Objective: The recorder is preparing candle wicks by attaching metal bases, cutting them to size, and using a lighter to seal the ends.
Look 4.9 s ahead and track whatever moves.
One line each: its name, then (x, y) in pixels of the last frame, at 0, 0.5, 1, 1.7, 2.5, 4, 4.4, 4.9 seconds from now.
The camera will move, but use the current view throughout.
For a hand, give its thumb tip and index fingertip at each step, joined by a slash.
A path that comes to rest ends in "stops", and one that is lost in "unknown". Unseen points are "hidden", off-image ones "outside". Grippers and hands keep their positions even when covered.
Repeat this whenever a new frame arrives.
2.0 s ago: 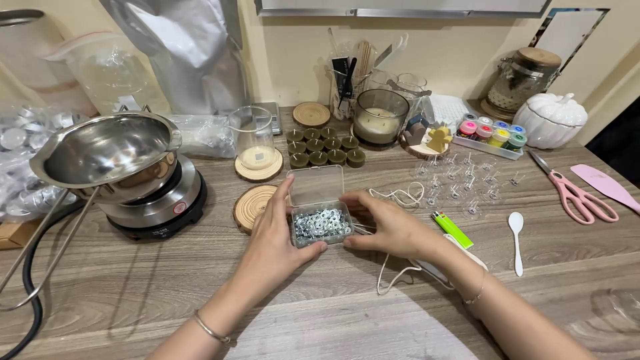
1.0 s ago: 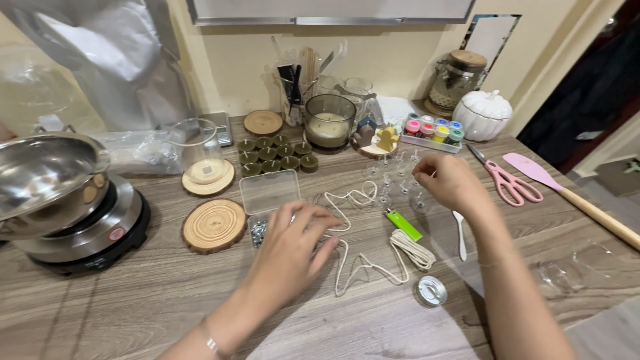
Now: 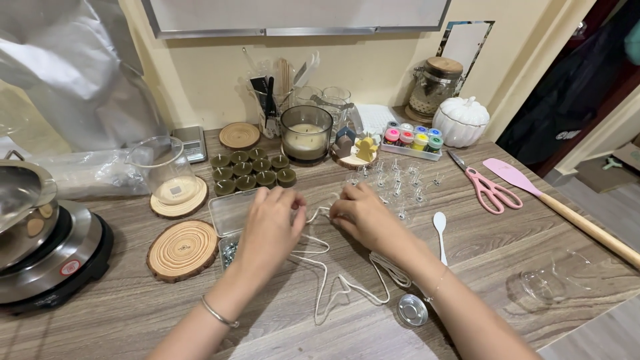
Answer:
white wick cord: (323, 264) (306, 266) (271, 320) (262, 336) (259, 344) (272, 341) (270, 334) (269, 333)
small metal wick base: hidden hidden (291, 229) (275, 256) (270, 252) (281, 259) (278, 253) (271, 256)
left hand: (305, 211)/(300, 204) (286, 196)/(303, 194) (288, 244)/(292, 236) (264, 270)/(264, 256) (264, 266)/(265, 256) (276, 268)/(281, 258) (276, 271)/(279, 252) (265, 269)/(268, 259)
right hand: (337, 226)/(332, 217) (317, 221)/(313, 210) (294, 240)/(288, 224) (282, 257)/(279, 249) (279, 257)/(274, 246) (288, 262)/(280, 254) (287, 256)/(280, 248) (292, 250)/(284, 243)

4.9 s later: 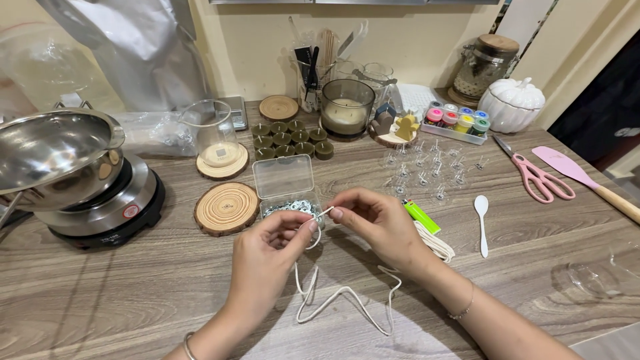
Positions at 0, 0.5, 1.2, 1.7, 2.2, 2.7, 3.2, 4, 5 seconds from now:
white wick cord: (314, 285) (314, 286) (326, 238) (325, 196) (318, 228) (315, 233) (313, 231) (314, 232) (310, 291)
small metal wick base: (316, 218) (319, 222) (337, 167) (328, 164) (319, 160) (316, 158) (311, 158) (313, 162) (319, 216)
flat metal wick centering bar: hidden hidden hidden hidden (404, 90) (359, 191) stops
clear glass cup: (378, 83) (378, 83) (378, 83) (378, 83) (378, 83) (378, 83) (378, 83) (408, 60) (368, 225)
left hand: (311, 229)/(313, 221) (314, 231)/(316, 223) (332, 172)/(333, 168) (325, 170)/(322, 162) (316, 167)/(317, 161) (313, 166)/(315, 159) (309, 166)/(310, 161) (310, 171)/(311, 165) (316, 227)/(316, 216)
right hand: (336, 215)/(328, 208) (332, 224)/(324, 214) (351, 162)/(347, 156) (393, 76)/(399, 81) (416, 78)/(411, 80) (370, 169)/(367, 167) (386, 78)/(393, 85) (439, 41)/(437, 51) (372, 190)/(374, 173)

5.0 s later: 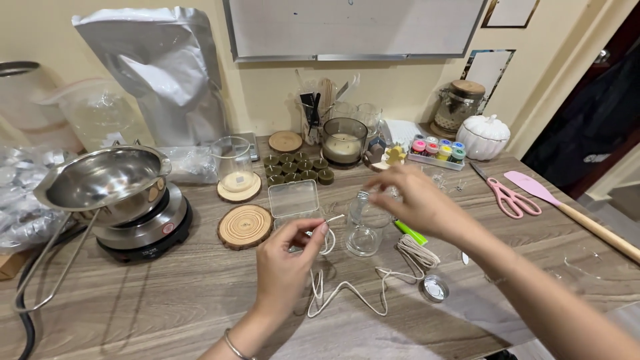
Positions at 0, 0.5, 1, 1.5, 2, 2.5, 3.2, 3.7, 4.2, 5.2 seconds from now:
white wick cord: (320, 285) (327, 283) (334, 283) (333, 273) (331, 272) (334, 264) (312, 260) (335, 260) (307, 268) (299, 270)
small metal wick base: (326, 222) (336, 221) (334, 223) (336, 221) (330, 217) (323, 214) (348, 185) (366, 163) (329, 174) (291, 163)
left hand: (324, 231)/(323, 222) (337, 231)/(337, 215) (339, 233)/(337, 221) (340, 230)/(339, 220) (330, 224)/(334, 214) (320, 223)/(319, 199) (297, 205)/(304, 192) (330, 236)/(337, 213) (326, 223)/(319, 233) (297, 197)/(308, 200)
right hand: (368, 201)/(370, 187) (343, 221)/(341, 216) (351, 213)/(353, 208) (364, 197)/(366, 191) (345, 225)/(333, 214) (345, 223)/(332, 208) (379, 162)/(361, 157) (388, 166)/(372, 154) (355, 188)/(350, 190) (315, 187)/(304, 187)

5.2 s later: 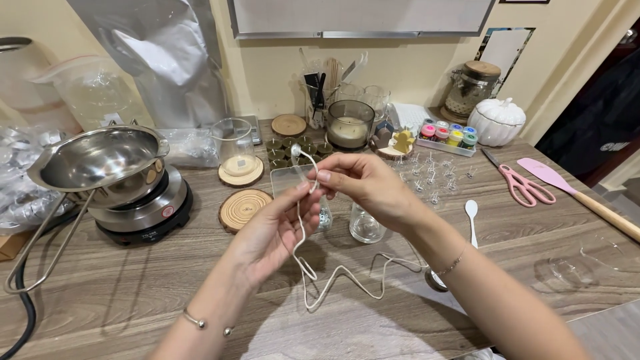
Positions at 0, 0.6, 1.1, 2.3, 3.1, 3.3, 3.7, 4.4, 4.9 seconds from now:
white wick cord: (304, 262) (316, 256) (340, 279) (325, 253) (331, 251) (330, 250) (326, 250) (322, 249) (307, 252)
small metal wick base: (296, 150) (338, 149) hidden (305, 200) (308, 204) (305, 200) (305, 202) (310, 203) (304, 200)
left hand: (303, 186)/(314, 189) (314, 198)/(306, 195) (317, 193)/(303, 156) (309, 204)/(309, 195) (312, 209)/(310, 197) (310, 205)/(310, 197) (310, 207)/(309, 199) (315, 209)/(313, 200) (303, 209)/(300, 203)
right hand: (321, 176)/(309, 176) (323, 167)/(317, 171) (311, 202)/(313, 193) (340, 169)/(327, 172) (337, 176)/(322, 177) (341, 170)/(327, 175) (344, 166)/(334, 172) (369, 154)/(353, 158) (379, 154)/(368, 153)

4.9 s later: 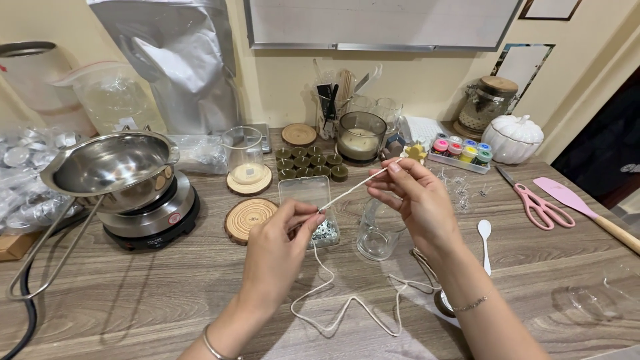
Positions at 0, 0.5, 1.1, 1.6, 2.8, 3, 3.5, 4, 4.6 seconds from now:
white wick cord: (322, 263) (355, 273) (369, 294) (369, 295) (348, 285) (350, 287) (340, 286) (335, 285) (334, 274)
small metal wick base: (321, 211) (351, 238) hidden hidden (342, 240) (348, 240) (346, 237) (343, 232) (331, 217)
left hand: (319, 219)/(317, 213) (349, 247)/(350, 245) (364, 264)/(356, 259) (368, 265)/(359, 259) (346, 245)/(342, 248) (351, 246)/(347, 249) (346, 242)/(345, 243) (343, 238)/(343, 238) (329, 223)/(331, 221)
right hand: (396, 167)/(386, 165) (399, 172)/(389, 171) (383, 207)/(381, 201) (389, 200)/(384, 196) (414, 184)/(406, 183) (419, 181)/(411, 178) (418, 181)/(410, 182) (413, 183)/(406, 184) (407, 187)/(400, 187)

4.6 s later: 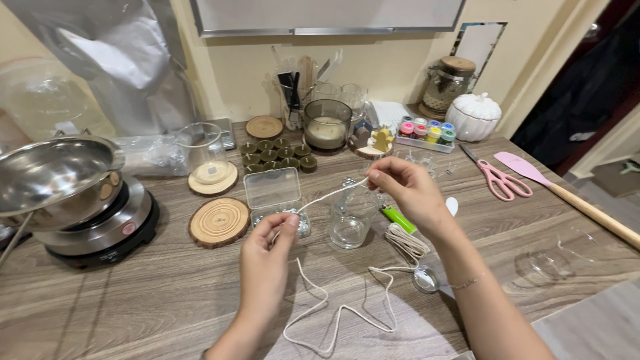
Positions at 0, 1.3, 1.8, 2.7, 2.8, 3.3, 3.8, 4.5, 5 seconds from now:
white wick cord: (303, 273) (304, 275) (313, 275) (302, 284) (302, 284) (303, 286) stops
small metal wick base: (296, 213) (307, 229) (310, 230) (312, 231) (312, 231) (312, 230) (310, 233) (311, 233) (306, 228)
pink scissors: (495, 174) (486, 171) (459, 203) (352, 266) (350, 266) (348, 266) stops
left hand: (294, 220)/(298, 218) (304, 235)/(311, 237) (305, 234)/(311, 230) (308, 237)/(309, 236) (308, 238)/(311, 235) (308, 237)/(311, 236) (307, 239)/(309, 239) (307, 240)/(309, 243) (303, 235)/(306, 237)
right hand: (372, 175)/(366, 176) (496, 188)/(501, 185) (450, 218)/(446, 208) (351, 283)/(371, 297) (349, 285)/(368, 295) (343, 283)/(361, 292) (342, 284)/(363, 295) (344, 281)/(352, 295) (345, 289)/(360, 296)

